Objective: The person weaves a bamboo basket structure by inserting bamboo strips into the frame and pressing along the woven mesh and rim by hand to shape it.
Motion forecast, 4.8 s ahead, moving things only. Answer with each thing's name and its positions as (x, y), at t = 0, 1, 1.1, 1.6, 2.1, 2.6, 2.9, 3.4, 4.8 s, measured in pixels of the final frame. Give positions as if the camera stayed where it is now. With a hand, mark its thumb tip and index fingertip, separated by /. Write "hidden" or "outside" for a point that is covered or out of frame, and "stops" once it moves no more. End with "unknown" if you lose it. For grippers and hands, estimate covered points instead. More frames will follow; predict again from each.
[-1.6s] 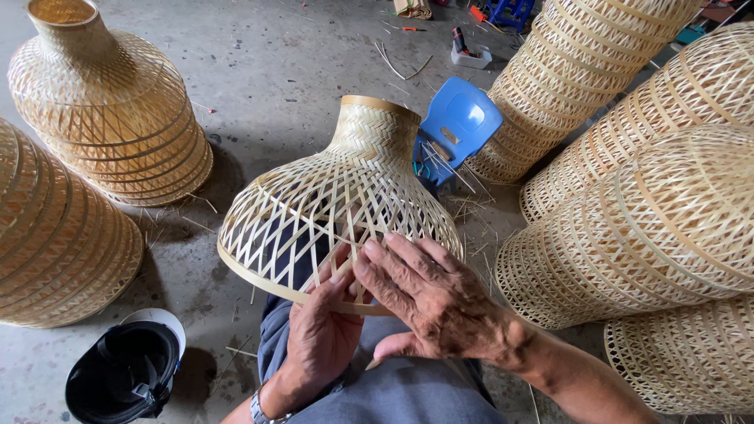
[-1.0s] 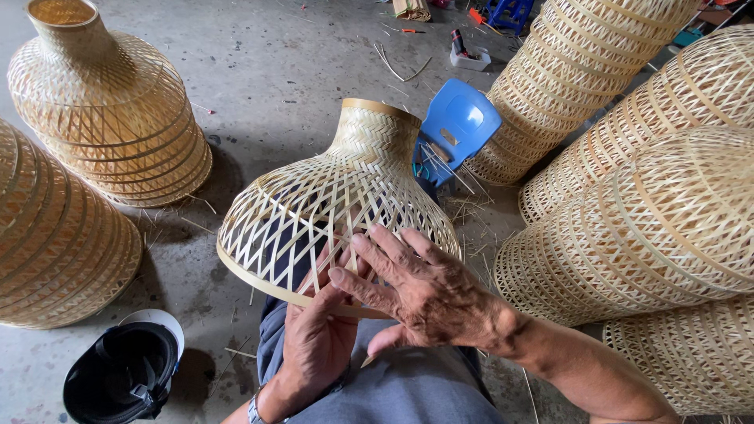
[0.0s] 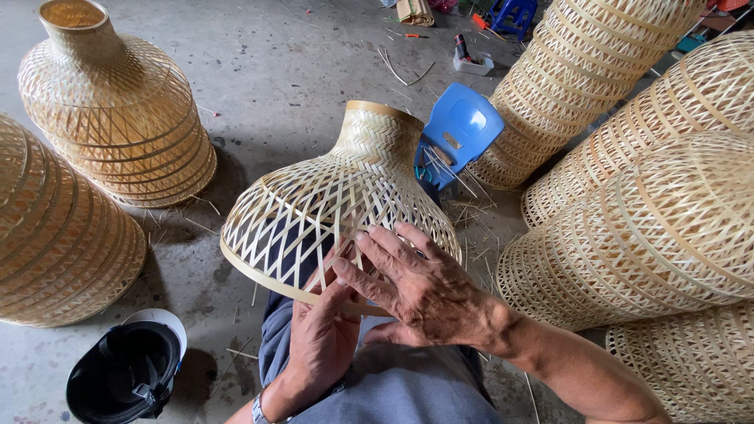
bell-shaped woven bamboo basket: (346, 210) (342, 207) (343, 208) (344, 207) (339, 209) (338, 212) (338, 212) (319, 197) (301, 203)
left hand: (342, 282)/(347, 243) (333, 279)/(335, 239) (331, 282)/(339, 241) (332, 284)/(339, 241) (325, 280)/(339, 241) (267, 262)/(301, 225) (249, 223)/(282, 206) (292, 242)/(320, 217) (269, 265)/(309, 234)
right hand: (363, 350)/(337, 259) (392, 337)/(395, 258) (402, 331)/(407, 252) (384, 327)/(389, 245) (370, 335)/(384, 245) (364, 334)/(356, 250) (372, 333)/(367, 257) (355, 296)/(357, 229) (321, 298)/(328, 223)

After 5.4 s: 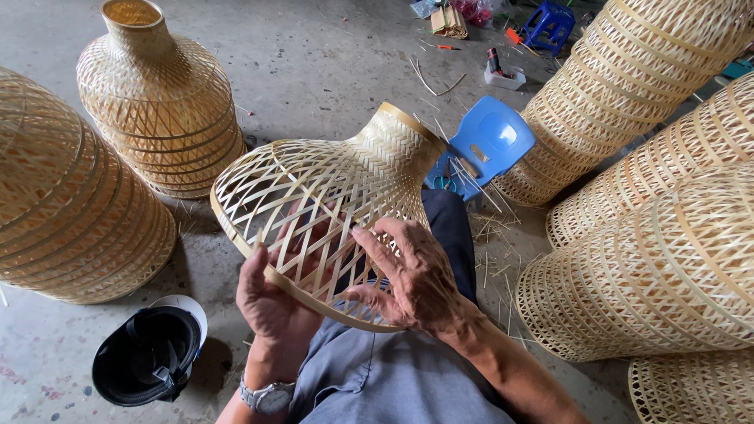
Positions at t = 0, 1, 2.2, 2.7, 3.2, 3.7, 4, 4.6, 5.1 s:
bell-shaped woven bamboo basket: (336, 207) (335, 211) (321, 208) (299, 187) (301, 197) (305, 202) (304, 205) (324, 200) (340, 193)
left hand: (259, 245)/(303, 206) (264, 244)/(312, 219) (224, 230)/(294, 210) (257, 252)/(313, 217) (264, 270)/(319, 236) (265, 272)/(322, 235) (266, 273)/(323, 237) (214, 238)/(272, 206) (219, 230)/(282, 200)
right hand: (345, 296)/(359, 227) (335, 298)/(337, 220) (324, 301)/(328, 224) (332, 284)/(333, 217) (328, 299)/(330, 224) (327, 297)/(328, 224) (317, 297)/(321, 224) (422, 247)/(445, 203) (391, 275)/(417, 217)

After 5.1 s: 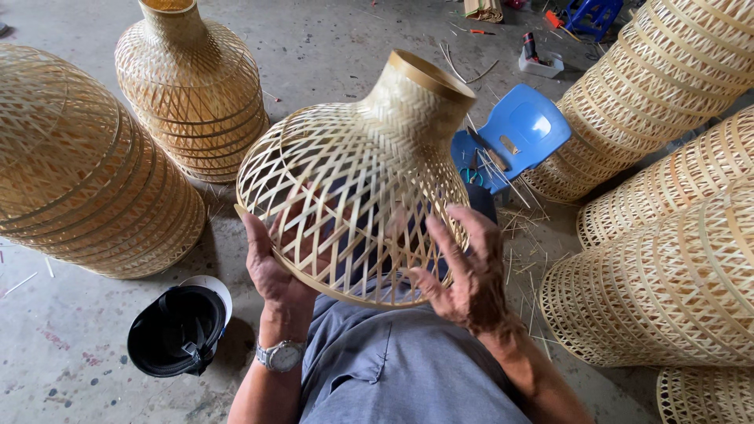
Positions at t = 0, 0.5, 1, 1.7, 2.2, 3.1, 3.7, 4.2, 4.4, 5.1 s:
bell-shaped woven bamboo basket: (359, 184) (357, 192) (355, 192) (345, 200) (339, 199) (338, 201) (337, 201) (339, 201) (339, 202) (334, 212)
left hand: (239, 217)/(301, 189) (274, 246)/(334, 217) (275, 251)/(337, 220) (284, 256)/(344, 226) (282, 260)/(338, 231) (281, 261)/(335, 232) (282, 258)/(334, 224) (286, 261)/(342, 239) (286, 262)/(342, 235) (243, 251)/(306, 226)
right hand: (408, 269)/(437, 211) (354, 293)/(378, 235) (359, 297)/(377, 241) (359, 297)/(383, 235) (354, 308)/(376, 238) (356, 315)/(373, 221) (345, 337)/(345, 219) (345, 334)/(343, 213) (341, 329)/(340, 215) (313, 326)/(312, 214)

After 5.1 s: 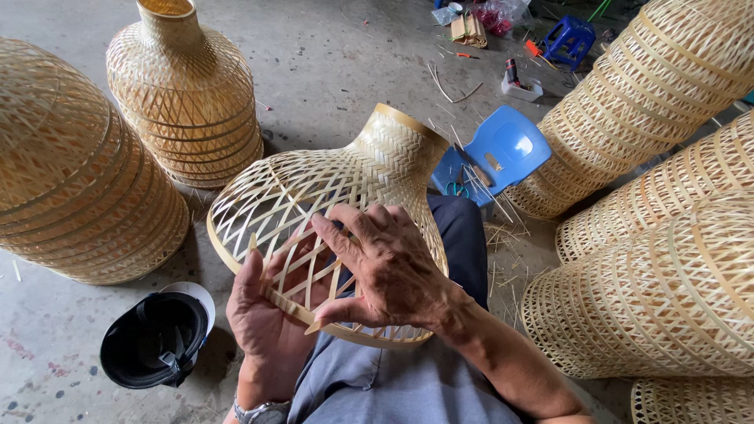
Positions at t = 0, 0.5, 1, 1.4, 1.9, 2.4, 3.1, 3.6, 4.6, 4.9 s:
bell-shaped woven bamboo basket: (338, 217) (335, 216) (337, 220) (336, 217) (336, 218) (360, 186) (377, 151) (391, 188) (394, 185) (437, 164)
left hand: (245, 253)/(308, 230) (244, 249)/(296, 221) (247, 242)/(282, 207) (253, 243)/(283, 208) (253, 246)/(278, 207) (309, 219)/(319, 168) (348, 238)/(347, 167) (325, 200)/(353, 166) (310, 222)/(343, 180) (314, 184)/(296, 144)
right hand: (316, 329)/(317, 218) (317, 322)/(321, 214) (301, 315)/(309, 204) (305, 325)/(316, 203) (295, 324)/(293, 198) (348, 292)/(351, 170) (485, 159)/(496, 154) (467, 193)/(516, 149) (509, 189)/(512, 168) (505, 198)/(509, 212)

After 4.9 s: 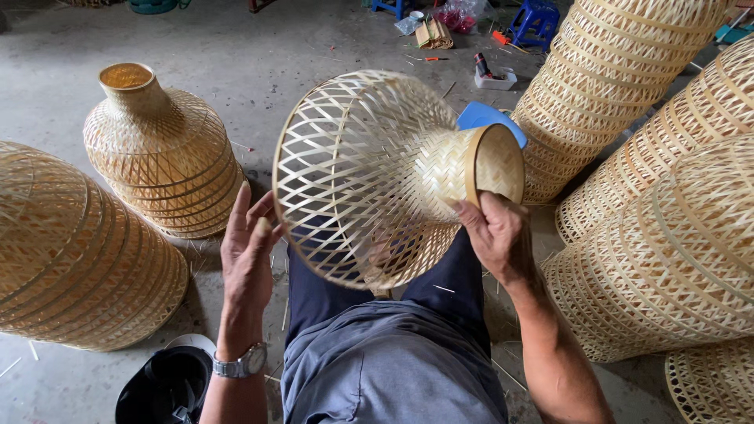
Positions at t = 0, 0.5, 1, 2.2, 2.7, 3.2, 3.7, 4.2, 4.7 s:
bell-shaped woven bamboo basket: (386, 179) (391, 156) (393, 165) (391, 175) (391, 177) (402, 178) (398, 177) (384, 194) (387, 186)
left hand: (267, 221)/(253, 184) (337, 241)/(272, 189) (326, 234)/(297, 190) (312, 227)/(273, 181) (312, 228)/(265, 185) (332, 239)/(280, 194) (321, 219)/(279, 189) (292, 212)/(299, 199) (312, 197)/(259, 168)
right hand: (457, 201)/(469, 212) (416, 250)/(435, 251) (402, 261)/(415, 253) (412, 257)/(423, 247) (410, 258)/(427, 255) (431, 219)/(450, 242) (469, 164)/(479, 194) (439, 200)/(448, 184) (434, 210)/(446, 194)

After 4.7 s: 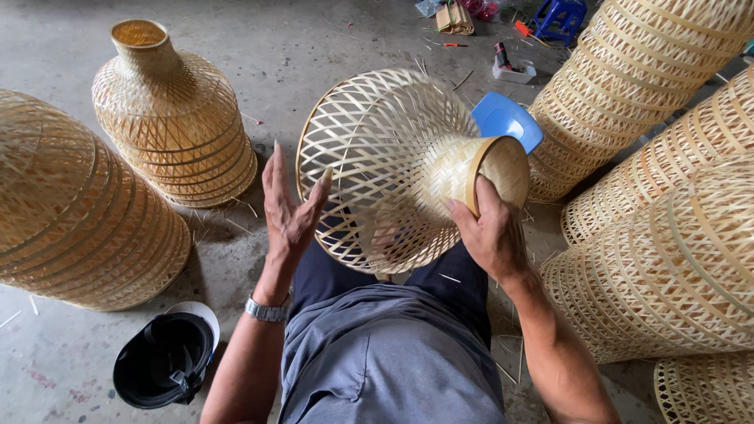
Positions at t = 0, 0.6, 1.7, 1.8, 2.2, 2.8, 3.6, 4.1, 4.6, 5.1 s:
bell-shaped woven bamboo basket: (403, 172) (397, 167) (388, 167) (388, 169) (383, 168) (383, 166) (391, 172) (387, 187) stops
left hand: (326, 178)/(273, 145) (328, 191)/(293, 137) (322, 204)/(271, 143) (322, 206)/(272, 143) (313, 206)/(266, 146) (318, 208)/(259, 143) (300, 199)/(280, 161) (330, 201)/(277, 163) (309, 197)/(276, 163) (320, 171)/(276, 141)
right hand: (450, 200)/(462, 185) (446, 226)/(456, 212) (443, 231)/(452, 209) (440, 232)/(450, 212) (438, 232)/(447, 214) (439, 236)/(447, 222) (455, 210)/(465, 193) (447, 214)/(455, 200) (450, 209)/(459, 193) (447, 212)/(462, 177)

